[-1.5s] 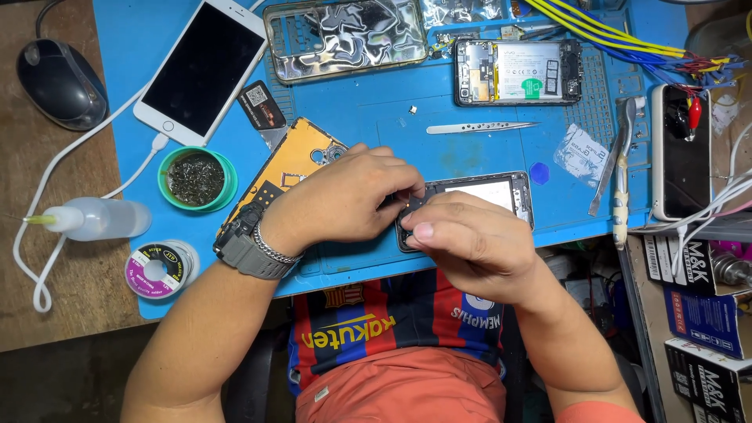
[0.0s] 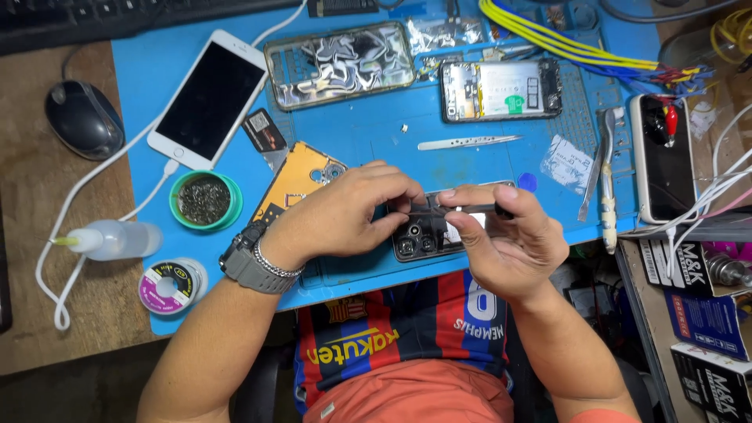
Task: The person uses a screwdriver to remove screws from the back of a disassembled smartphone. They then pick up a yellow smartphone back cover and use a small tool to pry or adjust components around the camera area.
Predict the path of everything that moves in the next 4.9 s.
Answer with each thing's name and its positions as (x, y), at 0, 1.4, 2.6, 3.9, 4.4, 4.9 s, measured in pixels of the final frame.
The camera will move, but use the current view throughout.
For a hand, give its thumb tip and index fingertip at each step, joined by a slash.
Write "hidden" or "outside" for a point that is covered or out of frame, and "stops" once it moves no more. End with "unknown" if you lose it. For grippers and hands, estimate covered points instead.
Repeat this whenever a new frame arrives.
black-capped precision screwdriver: (466, 209) (459, 214) (429, 237) (463, 215) (458, 217) (452, 238)
left hand: (406, 217)/(422, 207) (389, 199)/(399, 190) (348, 165)/(358, 165) (407, 224)/(422, 213) (404, 223)/(420, 212) (368, 170)/(391, 164)
right hand: (453, 220)/(499, 183) (449, 224)/(487, 181) (442, 247)/(432, 218) (457, 228)/(497, 186) (454, 231)/(497, 190) (453, 251)/(486, 205)

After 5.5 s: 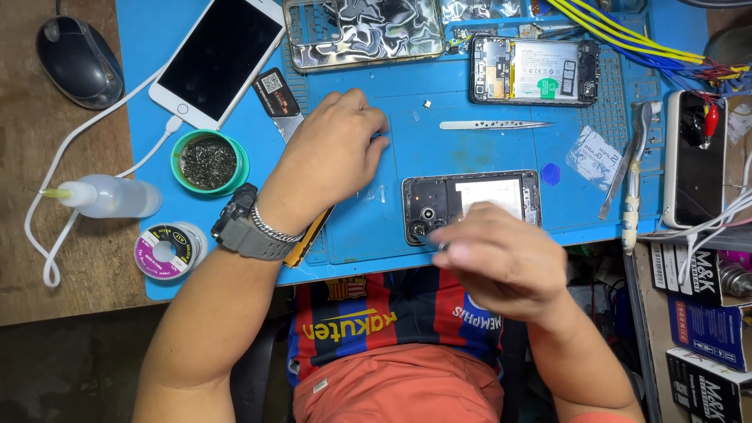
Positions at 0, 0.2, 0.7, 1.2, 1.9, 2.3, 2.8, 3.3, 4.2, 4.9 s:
black-capped precision screwdriver: (444, 246) (445, 243) (448, 237) (439, 235) (496, 211) (488, 210) (478, 231) (463, 245) (457, 240) (470, 236)
yellow smartphone back cover: (308, 235) (306, 242) (298, 167) stops
left hand: (376, 141)/(378, 136) (377, 135)/(374, 139) (419, 202)/(412, 196) (415, 200)/(410, 198) (429, 217)/(414, 211) (427, 217)/(415, 215) (413, 204)/(412, 183) stops
right hand: (448, 260)/(438, 254) (446, 255)/(442, 248) (448, 251)/(453, 229) (441, 244)/(442, 223) (485, 228)/(553, 188) (482, 225)/(540, 188) (471, 245)/(515, 198) (467, 258)/(474, 247) (457, 251)/(472, 233) (463, 244)/(462, 223)

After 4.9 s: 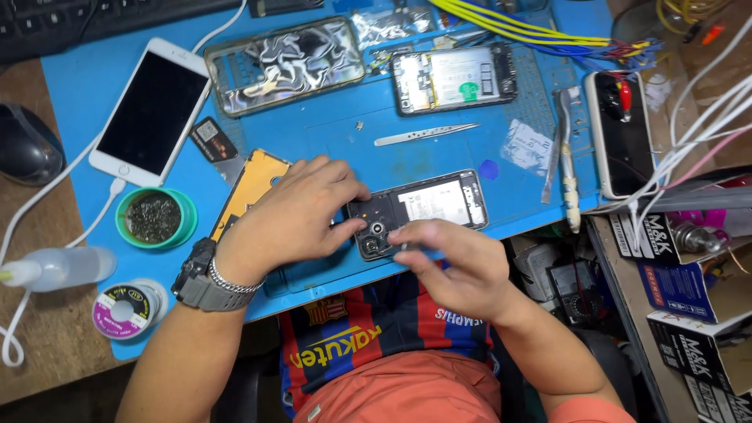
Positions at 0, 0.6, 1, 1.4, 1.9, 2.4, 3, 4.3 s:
black-capped precision screwdriver: (405, 246) (533, 146) (531, 144) (531, 141) (529, 140) (528, 143) (527, 148) (523, 152)
yellow smartphone back cover: (251, 197) (251, 197) (272, 201) (290, 208) (282, 234) (282, 234) (282, 234) (294, 223)
silver tweezers: (425, 134) (425, 134) (425, 134) (425, 134) (425, 134) (425, 134) (425, 134) (484, 155)
small SIM card tray: (266, 205) (266, 205) (266, 205) (266, 205) (293, 201) (284, 209) hidden (286, 139)
left hand: (361, 227)/(361, 201) (347, 168)/(350, 170) (304, 231)/(255, 194) (319, 228)/(273, 201) (299, 214)/(301, 207) (298, 217)/(293, 217) (303, 146)/(308, 155) (309, 254)/(272, 205)
right hand: (402, 254)/(395, 236) (524, 138)/(545, 114) (531, 142)/(543, 127) (529, 143)/(540, 127) (524, 144)/(539, 124) (523, 144)/(538, 124) (526, 143)/(540, 123) (514, 159)/(515, 154)

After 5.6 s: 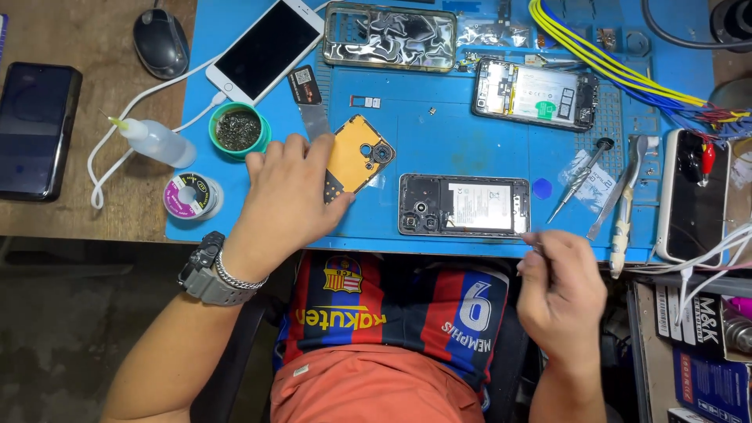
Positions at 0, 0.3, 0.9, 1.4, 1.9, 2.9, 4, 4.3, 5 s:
opened black smartphone with white battery and camera lenses: (464, 207) (463, 206) (471, 202) (493, 156) stops
yellow smartphone back cover: (343, 172) (340, 175) (331, 226) (324, 244) (356, 225) (356, 222) (365, 242) (366, 246) (375, 250)
silver tweezers: (529, 240) (498, 197) (505, 166) (491, 186) (448, 241) (433, 223) (451, 240) (456, 226) (465, 248)
left hand: (353, 197)/(328, 140) (326, 176)/(330, 135) (323, 211)/(345, 179) (346, 278)/(337, 203) (381, 263)/(384, 212) (388, 255)/(388, 219) (401, 272)/(401, 229) (407, 278)/(405, 235) (413, 285)/(413, 237)
right hand: (538, 253)/(531, 243) (492, 246)/(501, 184) (486, 212)/(507, 166) (475, 218)/(484, 167) (453, 261)/(452, 230) (442, 237)/(441, 209) (450, 253)/(453, 223) (472, 236)/(464, 217) (455, 255)/(462, 230)

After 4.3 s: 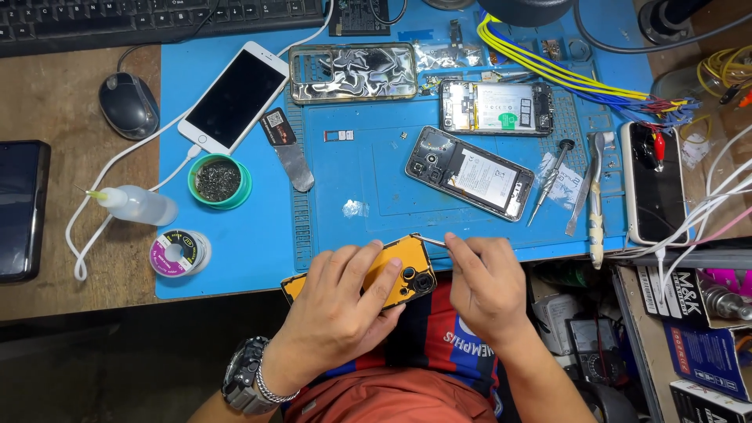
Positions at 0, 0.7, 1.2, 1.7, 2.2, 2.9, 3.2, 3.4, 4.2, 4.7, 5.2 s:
yellow smartphone back cover: (360, 278) (369, 281) (364, 277) (351, 294) (335, 244) (344, 229) (359, 215) (362, 215) (363, 218) (365, 215) (377, 219)
silver tweezers: (442, 243) (454, 263) (455, 261) (446, 253) (433, 249) (436, 270) (428, 275) (418, 277) (427, 277) (427, 282) (457, 277)
left hand: (403, 303)/(395, 262) (410, 309)/(403, 263) (406, 302)/(402, 262) (381, 336)/(391, 283) (338, 286)/(371, 268) (381, 292)/(386, 271) (366, 287)/(383, 278) (364, 290)/(383, 275) (367, 290)/(386, 276) (377, 284)/(390, 272) (424, 273)/(423, 268)
right hand: (459, 250)/(448, 235) (446, 271)/(448, 247) (443, 262)/(451, 244) (458, 260)/(448, 249) (457, 256)/(434, 247) (458, 279)/(431, 264) (456, 285)/(427, 262) (452, 294)/(423, 274) (447, 286)/(431, 270) (439, 293)/(434, 277) (467, 290)/(461, 271)

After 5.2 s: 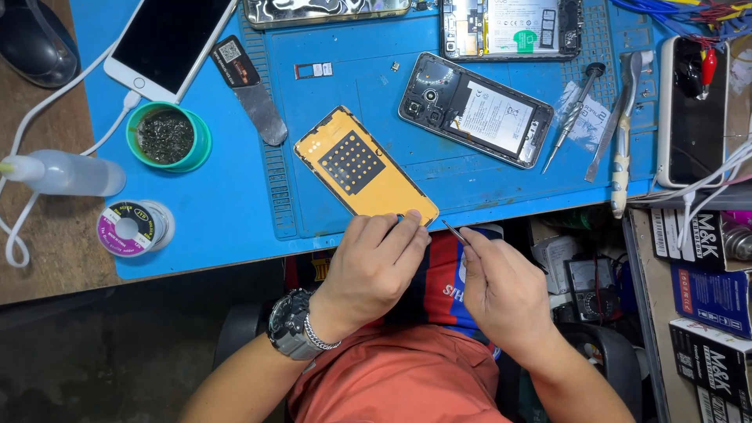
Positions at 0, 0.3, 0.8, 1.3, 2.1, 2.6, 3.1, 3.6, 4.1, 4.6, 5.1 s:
silver tweezers: (459, 237) (448, 231) (444, 232) (449, 231) (443, 230) (448, 230) (453, 230) (449, 234) (450, 231) (452, 233) (457, 230)
left hand: (423, 237)/(421, 231) (398, 254)/(415, 236) (385, 253)/(419, 235) (385, 250)/(419, 235) (384, 251)/(416, 236) (386, 253)/(418, 236) (387, 249)/(417, 236) (386, 250)/(417, 235) (387, 249)/(418, 235) (386, 248)/(417, 232) (393, 247)/(414, 232)
right hand: (471, 251)/(464, 231) (476, 255)/(455, 228) (472, 258)/(446, 227) (479, 260)/(454, 226) (478, 258)/(449, 221) (483, 263)/(446, 238) (479, 251)/(454, 221) (481, 259)/(451, 221) (479, 253)/(455, 227) (483, 257)/(459, 230) (480, 245)/(456, 227)

